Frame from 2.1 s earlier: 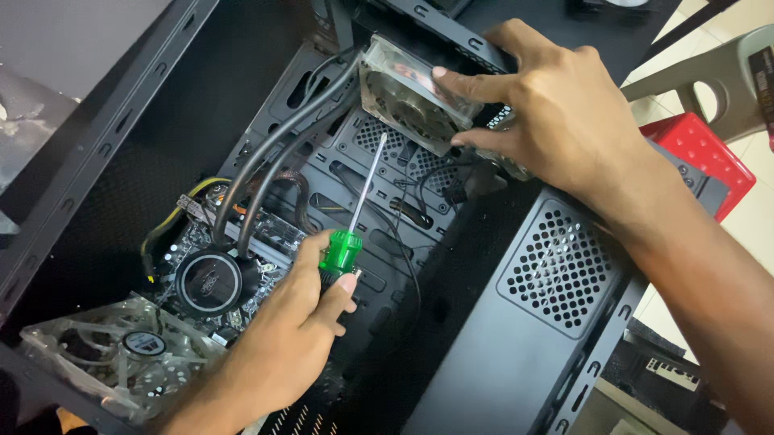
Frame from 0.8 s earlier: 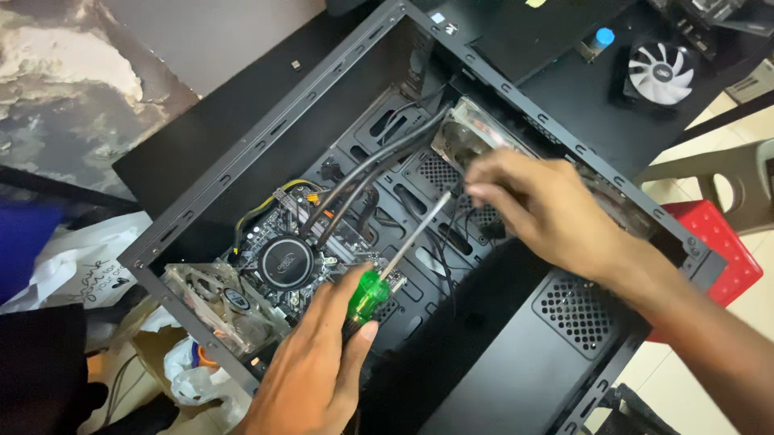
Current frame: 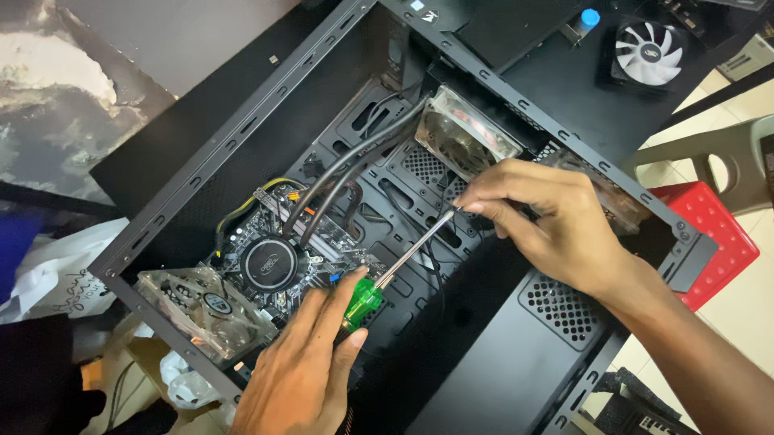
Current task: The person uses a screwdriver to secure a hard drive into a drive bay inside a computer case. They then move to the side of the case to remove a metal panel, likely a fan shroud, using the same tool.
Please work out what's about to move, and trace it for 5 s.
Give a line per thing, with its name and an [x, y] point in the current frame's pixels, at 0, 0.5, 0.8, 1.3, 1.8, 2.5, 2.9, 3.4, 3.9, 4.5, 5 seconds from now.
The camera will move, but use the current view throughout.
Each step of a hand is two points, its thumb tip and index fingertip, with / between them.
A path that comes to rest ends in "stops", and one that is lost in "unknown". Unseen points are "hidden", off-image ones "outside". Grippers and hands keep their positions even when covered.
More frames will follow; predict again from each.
green-handled screwdriver: [373, 291] [371, 292] [373, 292] [373, 290] [372, 290] [382, 290] [379, 283] [394, 261] [412, 252] [418, 249] [425, 247]
black fan screw: [462, 204] [460, 206] [456, 216] [460, 204] [459, 206] [486, 212] [491, 189] [475, 189] [486, 184] [491, 181] [494, 180]
left hand: [361, 327]/[363, 266] [360, 331]/[363, 266] [362, 329]/[367, 266] [361, 334]/[364, 267] [358, 330]/[363, 266] [367, 331]/[378, 263] [363, 326]/[372, 258] [385, 296]/[385, 243] [404, 286]/[404, 235] [410, 284]/[411, 235] [418, 280]/[416, 229]
right hand: [470, 210]/[457, 205] [471, 208]/[457, 202] [464, 220]/[452, 216] [471, 210]/[459, 203] [471, 209]/[457, 204] [489, 218]/[474, 208] [529, 184]/[499, 137] [493, 192]/[493, 127] [502, 177]/[491, 126] stops

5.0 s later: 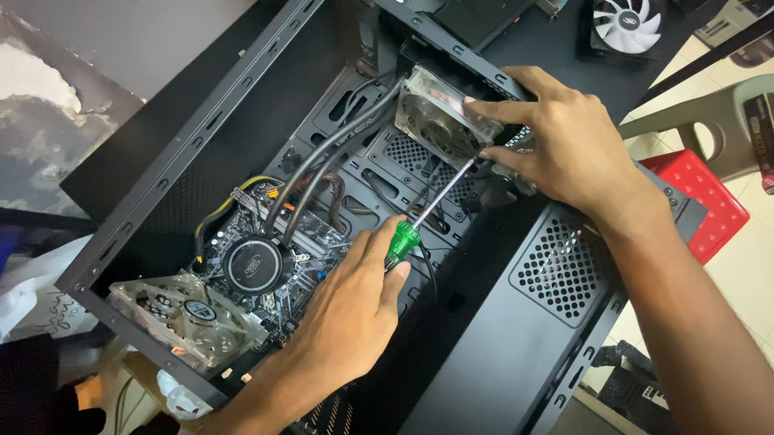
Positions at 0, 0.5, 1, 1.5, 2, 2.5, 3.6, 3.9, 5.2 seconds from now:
green-handled screwdriver: [410, 232] [421, 224] [426, 222] [430, 223] [431, 224] [425, 222] [420, 216] [422, 228] [420, 219]
left hand: [405, 267]/[400, 215] [420, 259]/[409, 209] [422, 255]/[414, 206] [429, 261]/[427, 205] [413, 213]/[434, 248] [441, 230]/[407, 244] [392, 290]/[379, 245] [395, 262]/[411, 278] [419, 276]/[370, 212]
right hand: [485, 156]/[470, 105] [487, 159]/[493, 109] [485, 161]/[499, 119] [491, 156]/[503, 124] [489, 154]/[503, 126] [485, 209]/[417, 170] [444, 252]/[403, 246] [413, 229]/[404, 231] [426, 251]/[390, 219]

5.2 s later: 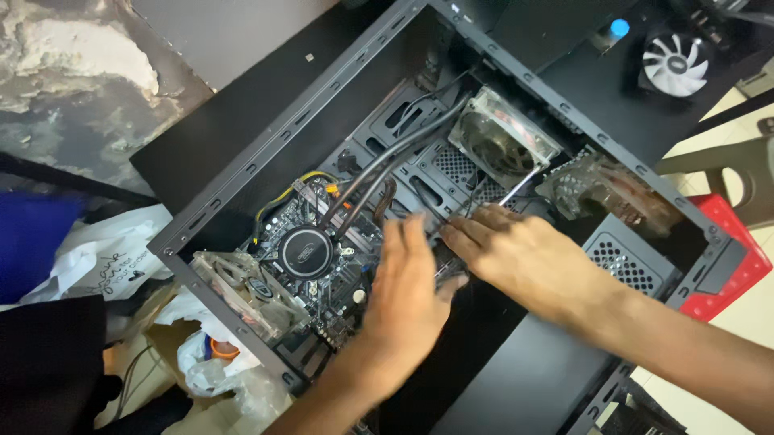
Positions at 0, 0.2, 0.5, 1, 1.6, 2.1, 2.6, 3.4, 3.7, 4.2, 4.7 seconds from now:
green-handled screwdriver: [472, 230] [471, 232] [472, 235] [470, 230] [502, 292] outside outside [773, 117] [728, 102] [714, 114] [721, 116]
left hand: [464, 282]/[425, 218] [447, 248]/[462, 273] [455, 267]/[446, 243] [442, 271]/[441, 233] [459, 359]/[433, 310] outside outside [605, 82]/[599, 63] [544, 97]/[506, 112] [556, 83]/[525, 97] [595, 39]/[565, 72]
right hand: [473, 259]/[444, 226] [475, 241]/[468, 245] [499, 269]/[435, 238] [471, 248]/[440, 216] [476, 350]/[435, 308] outside outside outside/[751, 130] [734, 110]/[715, 114] [715, 127]/[695, 127] [715, 130]/[696, 127]

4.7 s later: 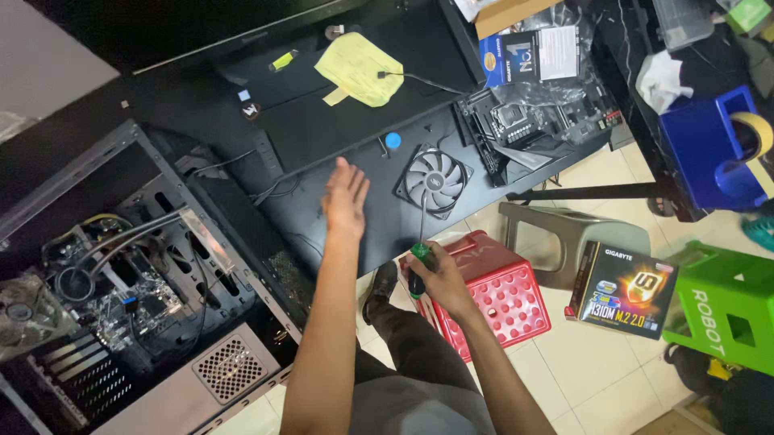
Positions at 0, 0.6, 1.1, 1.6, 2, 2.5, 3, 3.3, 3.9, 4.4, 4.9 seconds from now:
green-handled screwdriver: [421, 247] [425, 257] [404, 253] [384, 262] [380, 251] [341, 191] [321, 167] [323, 168] [385, 206] [369, 200] [309, 196]
black case front panel: [357, 94] [357, 94] [357, 94] [352, 107] [351, 98] [358, 79] [349, 65] [346, 61] [331, 59] [331, 56] [319, 62]
left hand: [343, 160]/[345, 167] [337, 168]/[358, 184] [321, 160]/[341, 130] [303, 147]/[334, 118] [302, 156]/[325, 107] [293, 135]/[314, 96] [300, 118]/[301, 83] [298, 115]/[300, 79] [285, 100]/[288, 66] [284, 94]/[286, 62] [281, 93]/[283, 66]
right hand: [404, 259]/[407, 248] [409, 265]/[409, 259] [395, 261]/[398, 253] [376, 272]/[380, 261] [373, 260]/[375, 250] [330, 189]/[324, 184] [311, 169]/[309, 166] [318, 167]/[319, 158] [367, 200]/[370, 199] [350, 205]/[355, 198] [292, 213]/[291, 195]

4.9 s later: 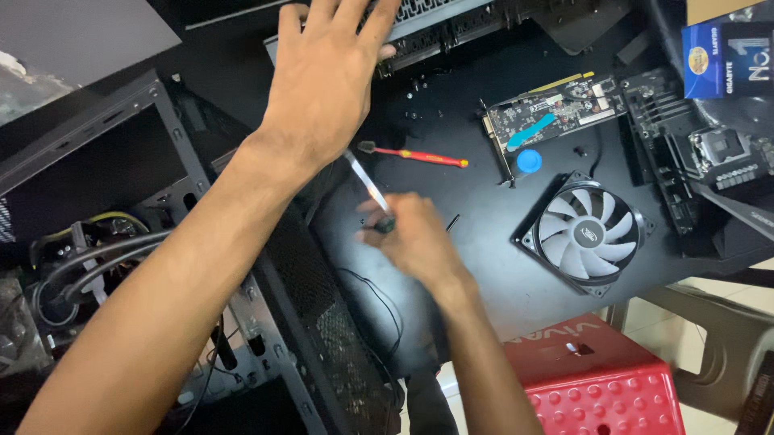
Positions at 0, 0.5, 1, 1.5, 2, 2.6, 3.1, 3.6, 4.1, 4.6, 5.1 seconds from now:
green-handled screwdriver: [386, 217] [354, 236] [384, 211] [438, 211] [421, 157] [411, 191] [500, 240] [518, 271] [491, 278] [473, 243] [464, 299]
black case front panel: [441, 14] [427, 17] [424, 8] [421, 5] outside outside [487, 37] [500, 65] [488, 82] [481, 73] [470, 78]
long black screw: [452, 222] [452, 222] [452, 222] [452, 222] [452, 222] [452, 222] [452, 222] [452, 222] [452, 222] [452, 222] [394, 262]
small red and yellow brush: [415, 155] [415, 155] [415, 155] [415, 155] [415, 155] [415, 155] [415, 155] [415, 155] [420, 172] [425, 189] [425, 187]
left hand: [381, 43]/outside [360, 39]/outside [366, 33]/outside [368, 37]/outside [370, 19]/outside [370, 30]/outside [380, 84]/[418, 24] [393, 149]/[443, 116] [405, 160]/[443, 136] [413, 197]/[447, 131] [376, 335]/[389, 255]
right hand: [357, 239]/[360, 212] [342, 246]/[315, 226] [359, 201]/[354, 181] [409, 187]/[406, 171] [403, 155]/[412, 112] [412, 191]/[403, 158] [480, 211]/[498, 178] [496, 242]/[514, 215] [475, 253]/[489, 229] [438, 219]/[463, 219] [388, 264]/[411, 259]

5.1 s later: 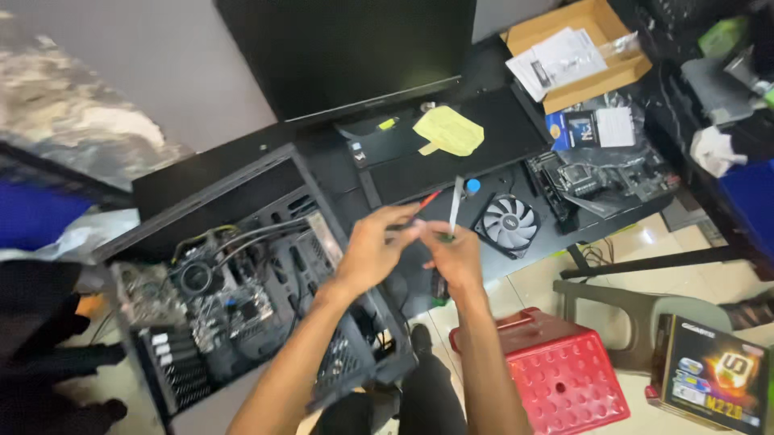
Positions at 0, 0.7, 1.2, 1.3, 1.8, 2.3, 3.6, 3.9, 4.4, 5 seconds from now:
green-handled screwdriver: [449, 242] [293, 348] outside outside [74, 430] [93, 384] [59, 385] [57, 388] [64, 388] [78, 378]
long black screw: [417, 225] [253, 319] [109, 350] [87, 359] [79, 348] [103, 319] [65, 319] [69, 318] [40, 326] [78, 304]
left hand: [420, 230]/[422, 205] [242, 322]/[243, 314] [95, 358]/[111, 347] [68, 365]/[87, 353] [57, 350]/[83, 337] [85, 317]/[109, 308] [42, 321]/[68, 304] [48, 318]/[73, 300] [19, 328]/[42, 308] outside/[48, 298]
right hand: [415, 226]/[423, 228] [248, 339]/[261, 323] [90, 428]/[97, 404] outside/[91, 409] [56, 422]/[62, 415] [76, 376]/[79, 384] [32, 376]/[46, 377] [33, 376]/[37, 378] [39, 378]/[47, 374] [73, 348]/[63, 353]

